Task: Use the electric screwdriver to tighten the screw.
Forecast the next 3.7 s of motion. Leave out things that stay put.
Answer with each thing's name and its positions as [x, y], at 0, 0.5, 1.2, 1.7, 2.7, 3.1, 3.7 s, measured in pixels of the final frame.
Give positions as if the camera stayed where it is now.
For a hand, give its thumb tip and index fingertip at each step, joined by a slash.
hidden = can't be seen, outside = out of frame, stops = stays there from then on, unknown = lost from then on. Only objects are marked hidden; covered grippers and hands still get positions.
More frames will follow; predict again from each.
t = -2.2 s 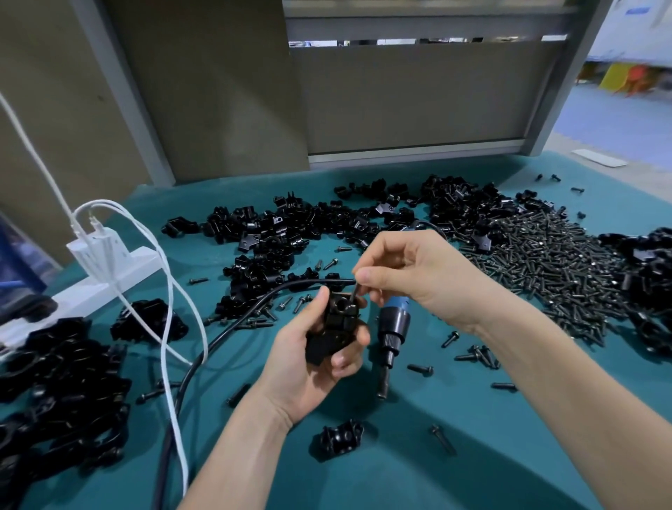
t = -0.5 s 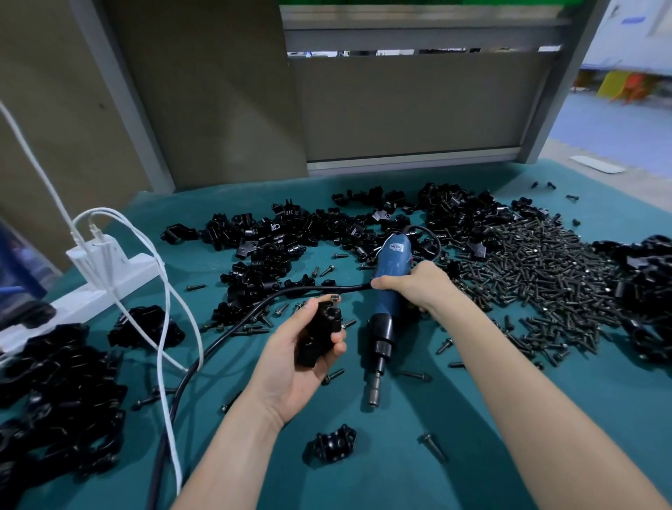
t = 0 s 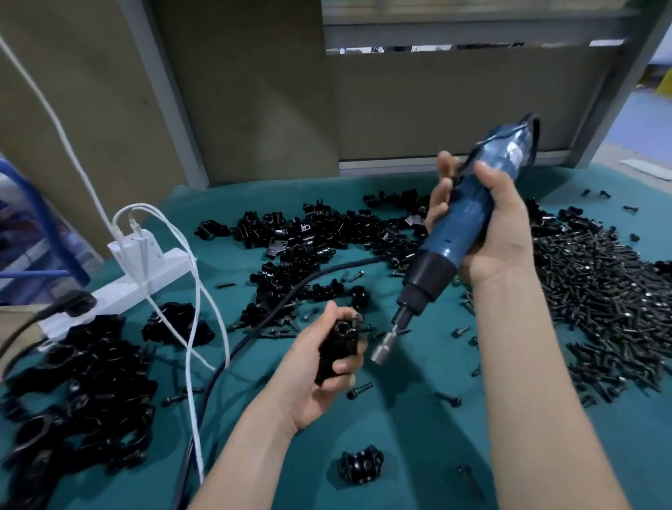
blue electric screwdriver: [462, 223] [478, 242] [466, 241] [477, 246] [486, 259] [500, 243] [491, 214]
black plastic clamp assembly: [338, 347] [346, 374] [352, 381] [360, 375] [351, 359] [352, 347] [349, 344]
dark metal screw: [356, 319] [370, 360] [376, 369] hidden hidden hidden hidden
left hand: [340, 306]/[358, 324] [359, 334]/[367, 357] [369, 345]/[370, 365] [379, 334]/[394, 374] [361, 323]/[390, 328] [363, 330]/[374, 327] [355, 318]/[359, 345]
right hand: [463, 168]/[449, 165] [498, 182]/[479, 195] [476, 185]/[464, 196] [504, 191]/[486, 196] [525, 216]/[505, 215] [535, 187]/[521, 198] [491, 157]/[492, 171]

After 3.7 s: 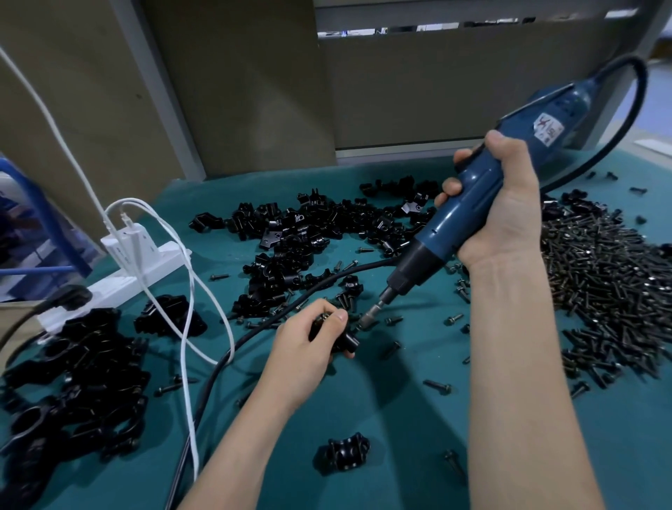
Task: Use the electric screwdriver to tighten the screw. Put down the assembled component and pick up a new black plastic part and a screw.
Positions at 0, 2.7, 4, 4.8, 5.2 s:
blue electric screwdriver: [478, 198] [528, 247] [433, 289] [433, 289] [432, 299]
black plastic clamp assembly: [336, 332] [351, 369] [332, 320] [347, 327] [342, 331]
left hand: [342, 306]/[345, 333] [371, 334]/[399, 342] [371, 332]/[339, 297] [393, 346]/[367, 294] [378, 333]/[357, 323]
right hand: [477, 137]/[477, 152] [574, 179]/[549, 170] [325, 281]/[363, 317] [348, 286]/[372, 324] [417, 255]/[437, 273]

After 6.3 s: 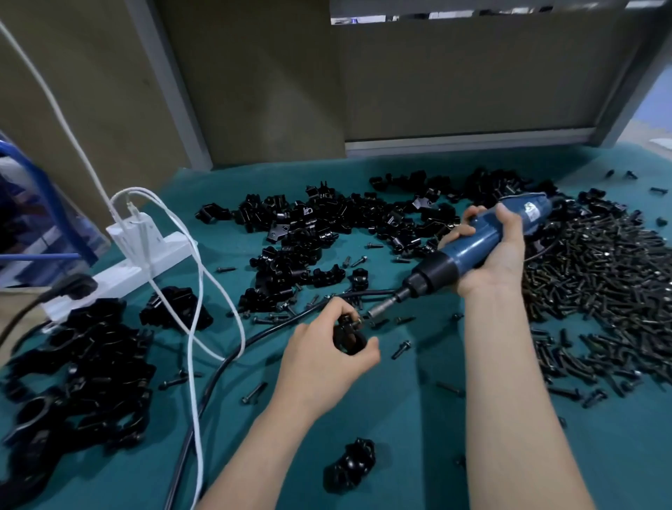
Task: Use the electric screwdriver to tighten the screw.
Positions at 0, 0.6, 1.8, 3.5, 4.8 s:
blue electric screwdriver: [470, 248] [467, 239] [500, 236] [532, 270] [440, 288]
black plastic clamp assembly: [350, 334] [347, 335] [354, 364] [346, 352] [343, 318]
left hand: [381, 339]/[357, 330] [369, 331]/[359, 348] [375, 350]/[374, 358] [358, 316]/[375, 335] [367, 316]/[359, 289]
right hand: [487, 201]/[479, 212] [480, 193]/[476, 199] [536, 181]/[509, 160] [551, 214]/[533, 200] [453, 250]/[479, 270]

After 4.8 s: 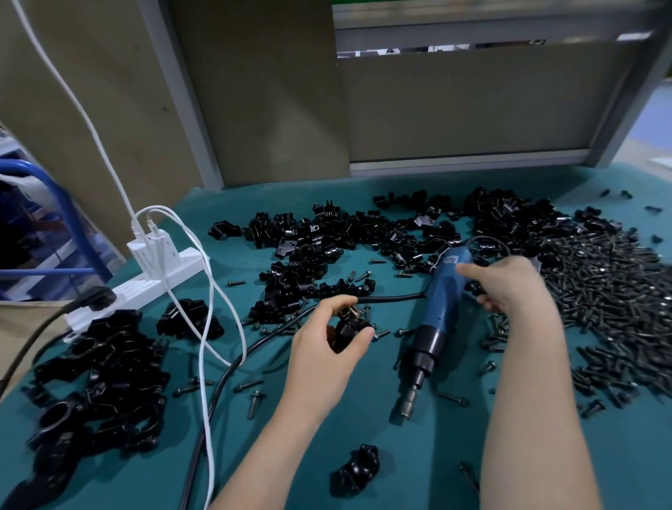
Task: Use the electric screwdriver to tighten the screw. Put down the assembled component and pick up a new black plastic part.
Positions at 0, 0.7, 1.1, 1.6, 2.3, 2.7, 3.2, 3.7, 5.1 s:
blue electric screwdriver: [441, 302] [454, 300] stops
black plastic clamp assembly: [349, 329] [353, 325] [355, 323] [365, 339] outside hidden hidden hidden hidden
black plastic clamp body with stem: hidden hidden hidden hidden hidden hidden [619, 278] [653, 294] [623, 288]
left hand: [371, 327]/[363, 301] [356, 343]/[350, 299] [348, 347]/[346, 296] [390, 344]/[388, 320] [473, 311]/[491, 273] [565, 260]/[579, 238] [614, 261]/[605, 253] [550, 200]/[555, 176] [534, 215]/[538, 218]
right hand: [453, 266]/[478, 284] [354, 289]/[382, 326] [359, 297]/[383, 328] [374, 307]/[408, 335] outside outside [584, 284]/[614, 239] [635, 280]/[615, 286] [620, 283]/[629, 287]

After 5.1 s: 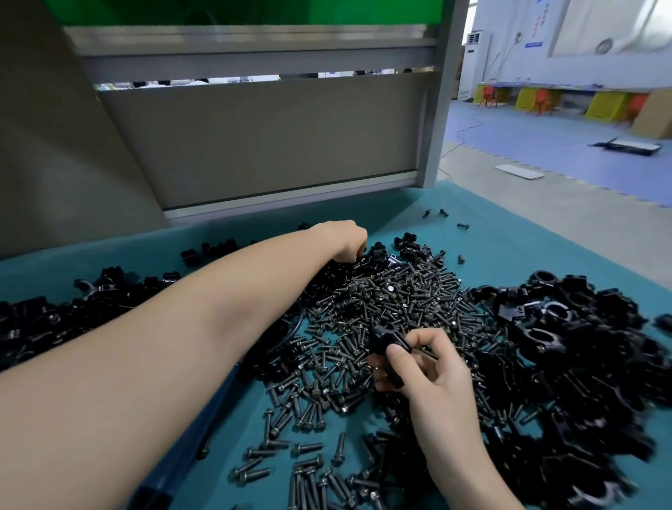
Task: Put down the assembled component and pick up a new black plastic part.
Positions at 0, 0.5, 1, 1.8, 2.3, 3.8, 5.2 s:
black plastic clamp body with stem: [392, 351] [375, 357] outside outside outside outside outside
black plastic half clamp cap: hidden [322, 243] outside outside outside outside outside
left hand: [350, 252]/[359, 253] [331, 242]/[308, 237] outside outside outside outside outside
right hand: [389, 345]/[397, 349] [382, 350]/[378, 346] outside outside outside outside outside

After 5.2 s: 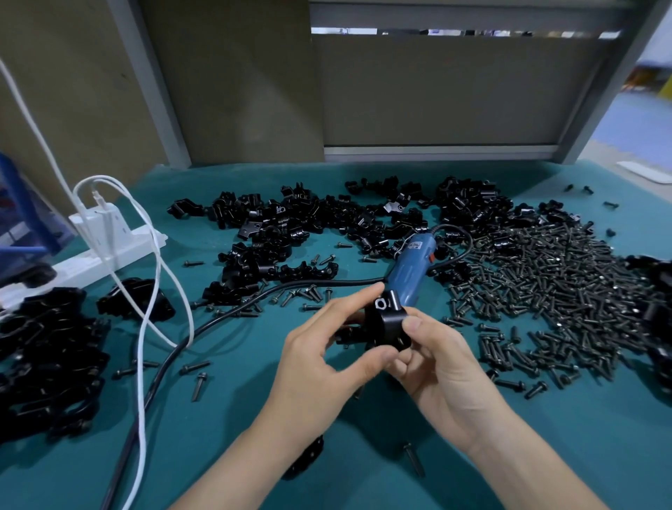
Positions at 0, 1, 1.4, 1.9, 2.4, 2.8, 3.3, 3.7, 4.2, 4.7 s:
black plastic clamp body with stem: [373, 331] [366, 328] [368, 331] [371, 333] [370, 325] [367, 326] [348, 326] [309, 311] [312, 313] [318, 315]
black plastic half clamp cap: [388, 315] [387, 317] [389, 321] [396, 328] [384, 321] [382, 322] [357, 317] [314, 304] [317, 305] [323, 307]
dark metal screw: hidden hidden hidden hidden hidden hidden hidden hidden [492, 272] [466, 251]
left hand: [398, 353]/[386, 283] [389, 343]/[380, 286] [392, 349]/[380, 290] [397, 361]/[379, 284] [384, 337]/[394, 314] [388, 336]/[389, 298] [363, 320]/[368, 305] [301, 305]/[310, 272] [301, 307]/[319, 293] [309, 308]/[321, 294]
right hand: [392, 326]/[370, 313] [392, 331]/[384, 314] [381, 326]/[390, 324] [388, 320]/[374, 318] [382, 330]/[382, 315] [385, 332]/[378, 312] [363, 316]/[367, 306] [469, 277]/[488, 264] [496, 273]/[491, 270] [475, 256]/[463, 237]

